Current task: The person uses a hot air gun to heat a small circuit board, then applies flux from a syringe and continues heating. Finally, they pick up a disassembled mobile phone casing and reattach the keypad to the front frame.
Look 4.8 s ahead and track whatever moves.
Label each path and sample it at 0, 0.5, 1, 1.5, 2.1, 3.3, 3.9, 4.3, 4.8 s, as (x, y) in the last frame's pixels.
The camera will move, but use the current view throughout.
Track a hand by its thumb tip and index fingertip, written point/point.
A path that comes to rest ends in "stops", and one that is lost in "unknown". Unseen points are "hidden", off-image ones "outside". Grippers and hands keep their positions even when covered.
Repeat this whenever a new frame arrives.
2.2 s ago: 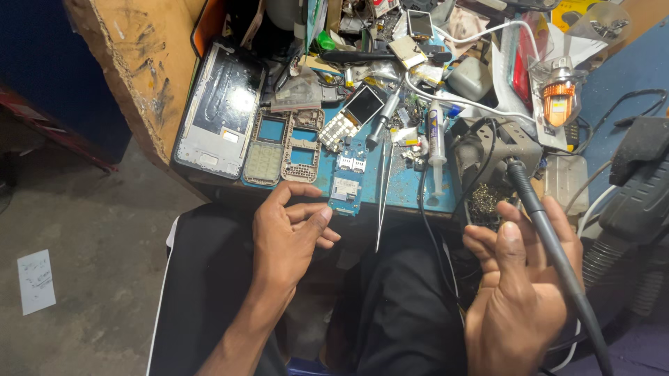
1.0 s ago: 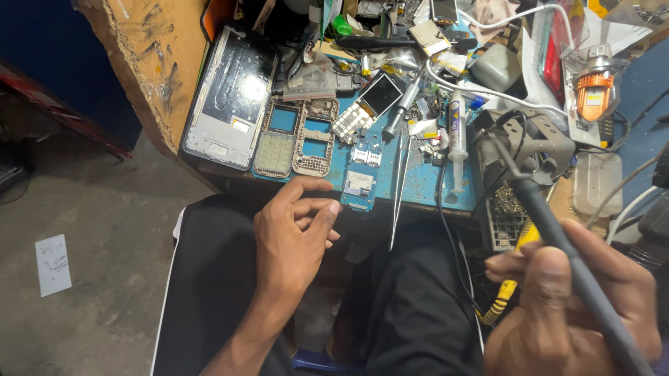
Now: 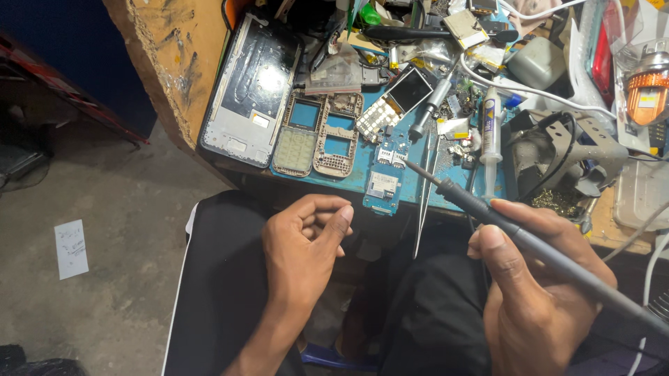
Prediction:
grey soldering iron: (517, 234) (524, 235) (489, 235) (454, 220) (457, 221) (503, 264) (498, 270) stops
left hand: (351, 209)/(349, 204) (370, 215)/(371, 197) (371, 217)/(370, 205) (370, 212)/(367, 204) (365, 207)/(361, 196) (361, 210)/(359, 198) stops
right hand: (490, 234)/(502, 211) (496, 229)/(506, 211) (445, 214)/(453, 195) (403, 194)/(405, 173) (405, 192)/(407, 171) (456, 244)/(460, 227) (443, 247)/(451, 234) stops

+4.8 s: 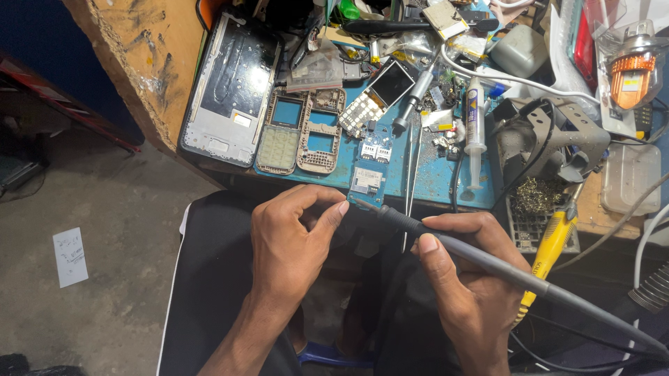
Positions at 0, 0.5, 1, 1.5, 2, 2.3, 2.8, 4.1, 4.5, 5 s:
grey soldering iron: (481, 259) (480, 260) (481, 260) (486, 257) (493, 239) (480, 234) (465, 232) (466, 233) (466, 234) (459, 234)
tiny wired phone component: (348, 200) (348, 199) (347, 198) (346, 197) (354, 201) (378, 214) (397, 220) (403, 216) (401, 216) (397, 213)
left hand: (345, 206)/(344, 199) (344, 204)/(342, 197) (343, 204)/(340, 195) (340, 203)/(337, 196) (349, 207)/(348, 200) (371, 220)/(368, 210) (392, 225)/(387, 214) (396, 222)/(390, 212) (393, 221)/(376, 201) (389, 217)/(362, 195)
right hand: (425, 238)/(432, 225) (424, 239)/(432, 226) (424, 239)/(431, 226) (430, 236)/(439, 224) (464, 220)/(470, 201) (460, 218)/(463, 194) (411, 228)/(444, 194) (410, 222)/(444, 192) (411, 222)/(445, 192) (407, 220)/(436, 191)

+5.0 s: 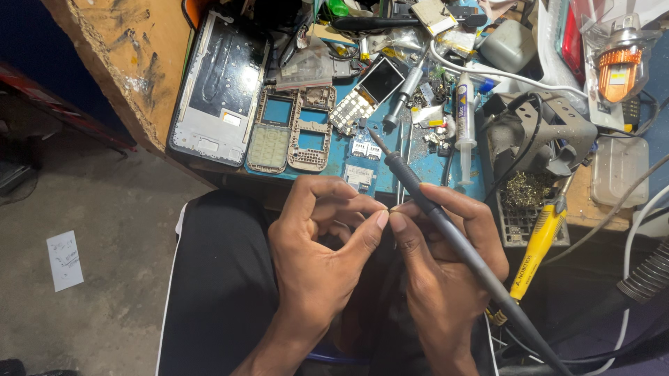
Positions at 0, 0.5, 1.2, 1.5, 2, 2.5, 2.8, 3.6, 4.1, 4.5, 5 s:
left hand: (381, 214)/(353, 193) (382, 213)/(350, 188) (377, 212)/(343, 188) (375, 209)/(367, 194) (383, 215)/(378, 203) (383, 219)/(375, 208) (386, 222)/(380, 209) (384, 223)/(381, 215) stops

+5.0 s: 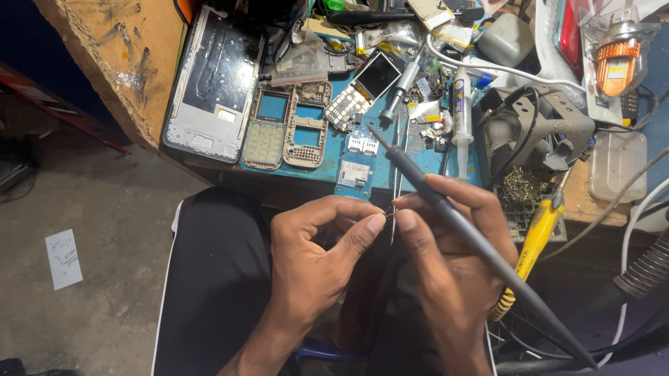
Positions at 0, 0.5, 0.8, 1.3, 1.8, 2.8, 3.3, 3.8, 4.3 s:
grey soldering iron: (460, 223) (467, 224) (439, 234) (442, 231) (461, 232) (462, 248) (458, 252) (457, 258) (457, 261)
tiny wired phone component: (389, 213) (331, 193) (332, 195) (336, 195) stops
left hand: (380, 219)/(379, 213) (325, 197)/(326, 191) (326, 199)/(326, 198) (332, 197)/(333, 198) stops
right hand: (408, 213)/(435, 180) (426, 205)/(446, 179) (412, 214)/(422, 187) (415, 217)/(424, 188) (436, 217)/(444, 193) (435, 232)/(445, 211) (428, 234)/(434, 216) (425, 237)/(429, 222) (422, 240)/(427, 227)

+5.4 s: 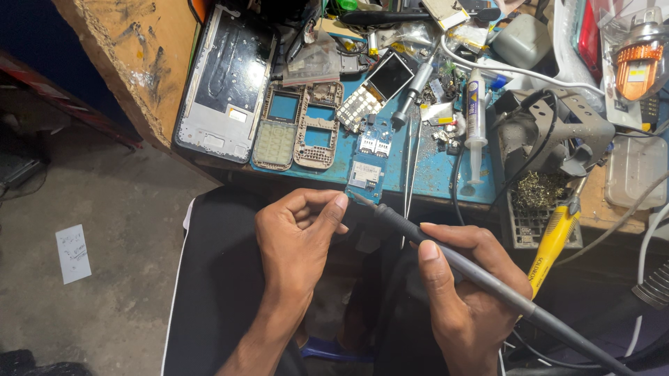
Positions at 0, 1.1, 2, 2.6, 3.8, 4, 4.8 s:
grey soldering iron: (462, 265) (463, 265) (463, 266) (471, 263) (515, 216) (515, 213) (461, 206)
right hand: (428, 245)/(433, 229) (428, 245)/(433, 229) (429, 245)/(433, 229) (441, 242)/(444, 226) (487, 186)/(514, 163) (484, 183)/(516, 179) (443, 193)/(471, 187)

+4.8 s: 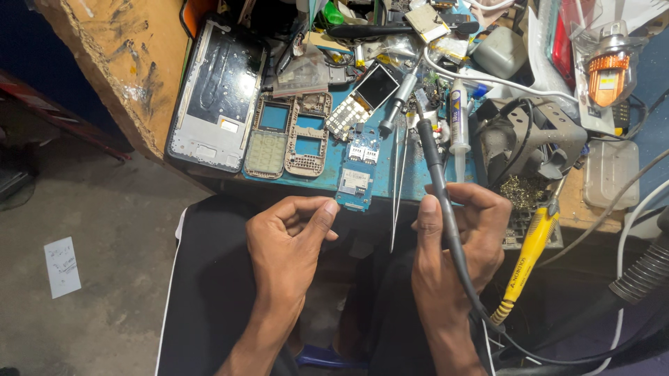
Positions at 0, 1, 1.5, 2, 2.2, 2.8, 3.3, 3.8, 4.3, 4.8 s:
grey soldering iron: (446, 209) (458, 233) (509, 236) (508, 241) (548, 234) (631, 272) (622, 244) (622, 227) (609, 234) (609, 235)
right hand: (428, 196)/(455, 190) (438, 236)/(467, 217) (543, 250)/(514, 245) (532, 252)/(520, 237) (549, 266)/(561, 254) (637, 313)/(621, 298) (630, 249)/(626, 238) (601, 216)/(612, 218) (571, 226)/(622, 221) (525, 268)/(502, 286)

